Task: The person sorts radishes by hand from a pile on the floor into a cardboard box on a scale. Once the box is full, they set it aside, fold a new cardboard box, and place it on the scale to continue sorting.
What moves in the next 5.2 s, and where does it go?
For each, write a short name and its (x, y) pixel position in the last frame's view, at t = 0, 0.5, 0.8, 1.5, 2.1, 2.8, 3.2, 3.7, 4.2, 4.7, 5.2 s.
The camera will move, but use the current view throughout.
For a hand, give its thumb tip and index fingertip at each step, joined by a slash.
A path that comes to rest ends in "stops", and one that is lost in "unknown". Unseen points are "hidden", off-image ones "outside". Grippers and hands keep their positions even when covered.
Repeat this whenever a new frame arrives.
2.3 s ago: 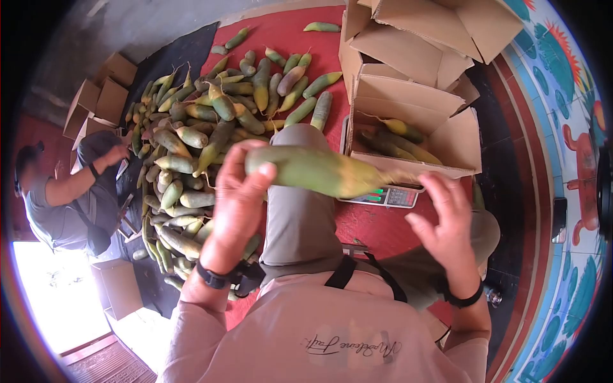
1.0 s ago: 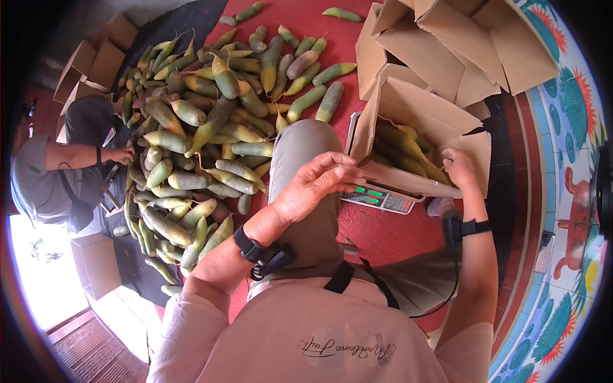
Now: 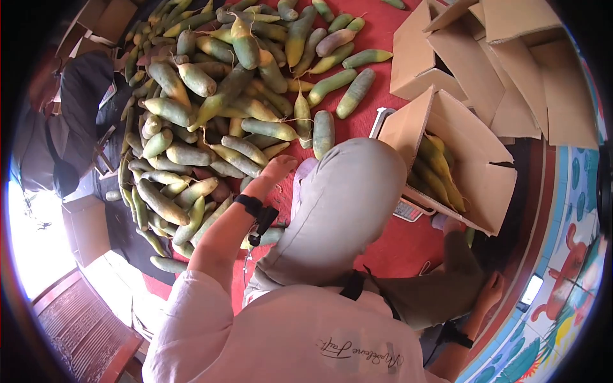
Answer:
short plump green radish: (324, 134) (324, 134) (324, 134) (324, 134) (326, 125) (330, 101) (462, 122) (418, 159) (407, 159) (402, 162) (402, 162)
left hand: (296, 162)/(296, 161) (316, 161)/(314, 155) (322, 155)/(317, 151) (335, 164)/(335, 166) (333, 150)/(337, 151) (348, 86)/(357, 92) (527, 110)/(535, 121) (442, 169)/(442, 172) (431, 160)/(428, 161) (448, 172)/(444, 168) (236, 123)/(233, 123)

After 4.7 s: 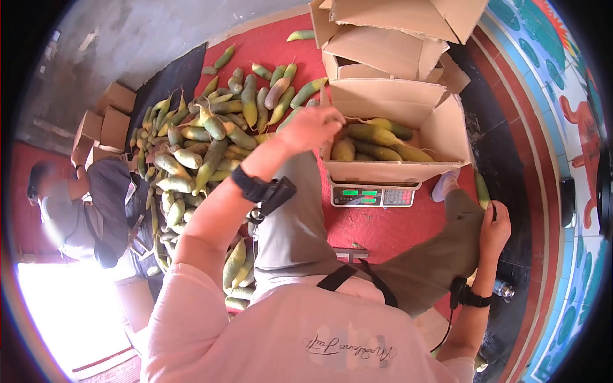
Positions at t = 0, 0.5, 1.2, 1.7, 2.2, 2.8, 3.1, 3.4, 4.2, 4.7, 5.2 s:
medium green radish: (172, 164) (172, 164) (172, 164) (173, 184) (195, 178) (330, 122) (380, 126) (394, 127) (399, 127) stops
left hand: (334, 127)/(338, 128) (215, 175)/(215, 177) (196, 183)/(185, 194) (190, 182)/(191, 192) (192, 189)/(197, 187) (301, 128)/(312, 131) (381, 119)/(375, 125) (391, 117)/(384, 110) (235, 181)/(235, 180) (240, 205)/(240, 205) (210, 188)/(201, 186)

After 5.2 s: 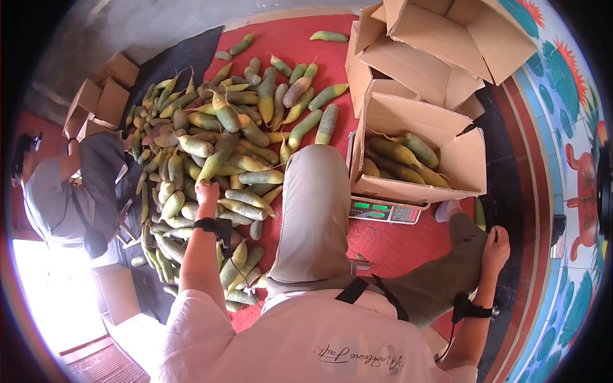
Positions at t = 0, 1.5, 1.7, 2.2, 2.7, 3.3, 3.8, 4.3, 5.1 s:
long large dark green radish: (216, 158) (238, 179) (237, 165) (369, 202) (432, 187) (409, 156) (406, 162) stops
left hand: (216, 183)/(205, 179) (219, 195)/(216, 206) (207, 200)/(208, 204) (309, 261)/(310, 236) (350, 195)/(356, 191) (336, 178)/(345, 185) (333, 183)/(342, 189) (289, 234)/(309, 234) (288, 226)/(303, 228)
right hand: (495, 230)/(497, 227) (533, 237)/(528, 232) (546, 244)/(540, 236) (440, 245)/(466, 208) (472, 228)/(494, 191) (435, 168)/(436, 145) (484, 206)/(487, 193) (490, 243)/(497, 234) (485, 239)/(490, 233)

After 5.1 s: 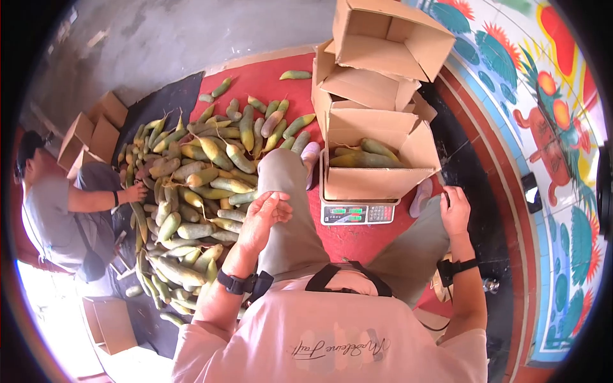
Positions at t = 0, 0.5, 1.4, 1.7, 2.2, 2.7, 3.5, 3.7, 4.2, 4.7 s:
small cardboard box with radishes: (433, 313) (433, 313) (433, 313) (433, 313) (433, 313) (435, 347) (429, 372) hidden hidden hidden
left hand: (275, 195)/(286, 198) (270, 191)/(282, 194) (282, 199)/(294, 204) (292, 194)/(303, 201) (308, 185)/(313, 193) (315, 178)/(317, 189) (313, 183)/(317, 195) (310, 186)/(316, 199) (291, 193)/(301, 203) (226, 217)/(228, 220)
right hand: (445, 196)/(448, 189) (443, 189)/(445, 181) (465, 202)/(467, 194) (473, 202)/(476, 193) (472, 259)/(473, 258) (424, 314)/(424, 315) (391, 360)/(395, 360) (411, 333)/(413, 332) (461, 184)/(460, 179) (446, 174)/(445, 169)

